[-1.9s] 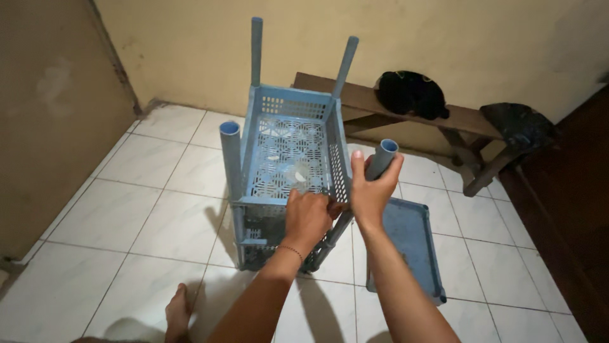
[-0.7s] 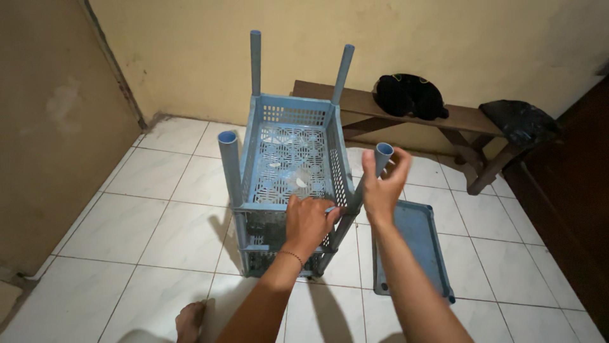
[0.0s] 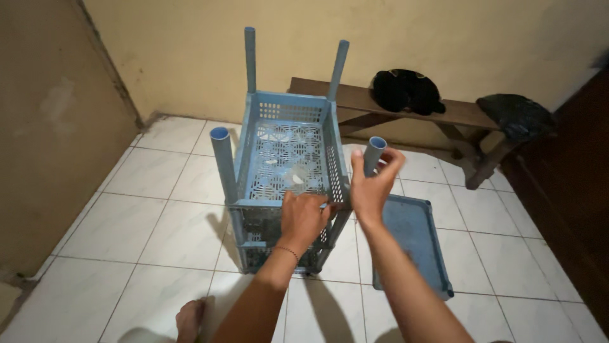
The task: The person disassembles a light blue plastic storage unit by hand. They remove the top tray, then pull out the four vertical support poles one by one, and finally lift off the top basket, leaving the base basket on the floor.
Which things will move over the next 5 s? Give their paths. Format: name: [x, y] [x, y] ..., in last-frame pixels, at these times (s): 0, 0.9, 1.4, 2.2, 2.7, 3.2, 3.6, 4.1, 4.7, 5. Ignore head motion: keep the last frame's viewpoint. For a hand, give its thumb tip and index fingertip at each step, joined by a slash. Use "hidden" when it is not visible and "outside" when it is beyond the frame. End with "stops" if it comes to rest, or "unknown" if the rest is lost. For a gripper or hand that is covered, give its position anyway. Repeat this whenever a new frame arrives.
blue plastic support pole: [365, 170] [363, 175] [367, 171] [385, 225] [371, 244] [370, 248] [364, 250] stops
blue plastic support pole: [225, 166] [225, 166] [225, 166] [225, 166] [225, 166] [225, 166] [225, 166] [231, 156] [307, 185] [357, 200]
left hand: [338, 205]/[328, 209] [333, 210]/[328, 212] [342, 210]/[333, 210] [338, 206]/[333, 205] [334, 210]/[327, 202] [335, 210]/[328, 202] [347, 203]/[339, 197] [237, 176]/[225, 164] [306, 212]/[297, 196] [335, 224]/[327, 208]
right hand: [357, 152]/[382, 148] [336, 180]/[378, 166] [356, 161]/[364, 168] [378, 233]/[390, 220] [371, 247]/[367, 244] [361, 255]/[361, 241] [378, 184]/[377, 177] [314, 202]/[325, 195] [351, 184]/[357, 166] [370, 198]/[356, 188]

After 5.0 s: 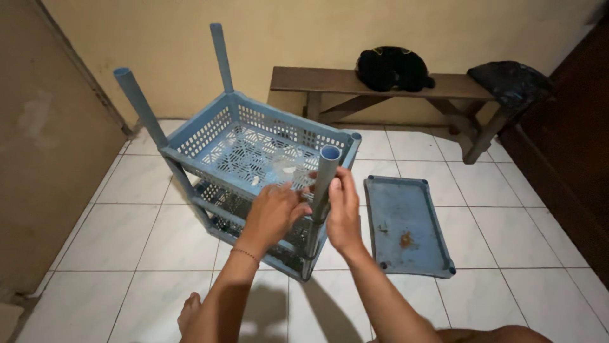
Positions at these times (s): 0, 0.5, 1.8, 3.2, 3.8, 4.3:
blue plastic basket rack: [262, 176] [251, 178] [236, 174] stops
blue plastic support pole: [324, 183] [338, 159] [339, 139] [337, 143] [334, 141] [333, 140]
left hand: [309, 209]/[301, 195] [324, 202]/[308, 196] [327, 182]/[309, 185] [323, 184]/[305, 186] [313, 186]/[302, 185] [308, 187]/[305, 187]
right hand: [336, 180]/[323, 172] [358, 142]/[331, 166] [319, 141]/[331, 149] [322, 139]/[328, 149] [319, 128]/[321, 145] [314, 143]/[334, 134]

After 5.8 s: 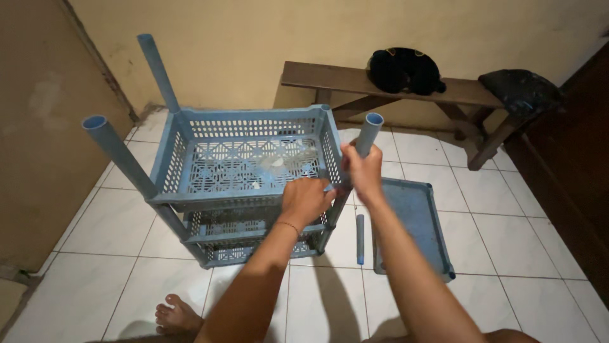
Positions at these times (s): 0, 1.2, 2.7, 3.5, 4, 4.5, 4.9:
blue plastic support pole: [362, 150] [362, 148] [359, 151] [359, 149] [374, 131] [387, 163] [373, 213]
left hand: [336, 192]/[325, 193] [334, 192]/[323, 193] [328, 193]/[321, 196] [339, 194]/[321, 197] [342, 194]/[320, 196] [349, 203]/[348, 195] [364, 243]/[361, 231]
right hand: [345, 146]/[350, 151] [345, 134]/[346, 153] [340, 156]/[365, 148] [344, 156]/[351, 165] [360, 136]/[367, 142] [386, 169]/[387, 158] [370, 219]/[379, 212]

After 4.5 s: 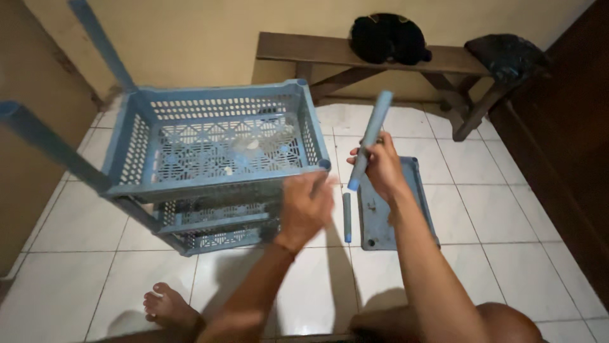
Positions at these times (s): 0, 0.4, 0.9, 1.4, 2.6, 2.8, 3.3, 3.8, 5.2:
blue plastic basket rack: [224, 167] [224, 167] [224, 167] [224, 167] [224, 167] [237, 160] [241, 162] [261, 160] [256, 165]
blue plastic support pole: [369, 141] [359, 192] [347, 207] [348, 204] [337, 241] stops
blue plastic support pole: [55, 148] [55, 148] [55, 148] [55, 148] [55, 148] [55, 148] [89, 150] [263, 180] [350, 155]
left hand: [330, 186]/[329, 178] [349, 223]/[347, 211] [346, 236]/[345, 223] [339, 239]/[342, 229] [271, 184]/[268, 179] [133, 163]/[108, 161] [125, 171]/[107, 157] [276, 202]/[258, 186] [327, 197]/[306, 194]
right hand: [369, 147]/[370, 135] [355, 198]/[365, 191] [344, 221]/[345, 210] [340, 224]/[342, 209] [281, 177]/[280, 156] [282, 173]/[280, 157] [302, 164]/[301, 137] [275, 200]/[288, 159] [336, 132]/[343, 154]

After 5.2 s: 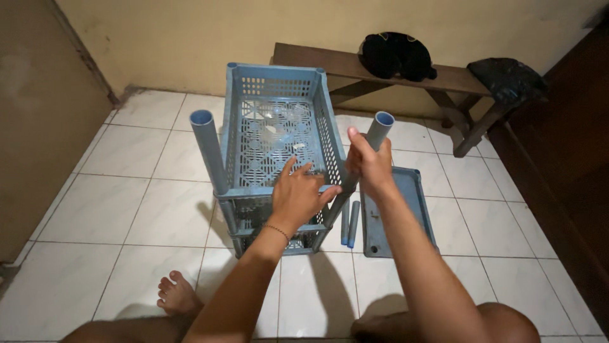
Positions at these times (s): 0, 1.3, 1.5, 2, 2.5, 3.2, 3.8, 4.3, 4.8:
left hand: [339, 191]/[319, 188] [327, 188]/[317, 181] [325, 189]/[318, 181] [328, 188]/[316, 181] [332, 190]/[317, 181] [328, 190]/[316, 180] [326, 189]/[315, 180] [333, 191]/[316, 183] [324, 192]/[313, 182]
right hand: [353, 131]/[357, 152] [345, 138]/[357, 145] [343, 130]/[346, 144] [344, 137]/[345, 143] [341, 134]/[348, 156] [343, 129]/[344, 152] [338, 145]/[349, 146] [343, 152]/[356, 158] [341, 141]/[340, 162]

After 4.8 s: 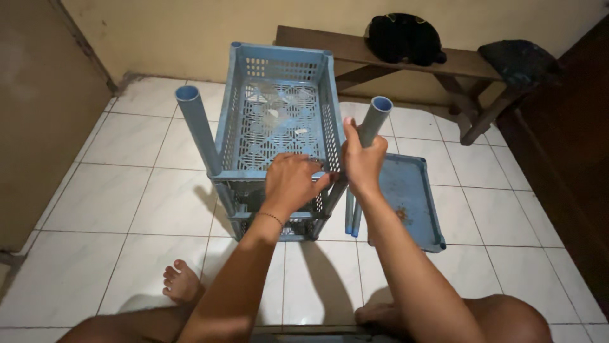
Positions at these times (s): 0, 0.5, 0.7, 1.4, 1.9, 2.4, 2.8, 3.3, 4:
right hand: [347, 125]/[347, 146] [342, 132]/[349, 142] [341, 124]/[352, 135] [344, 124]/[347, 130] [348, 128]/[362, 136] [346, 117]/[350, 131] [348, 132]/[361, 140] [350, 110]/[350, 125] [348, 114]/[362, 119]

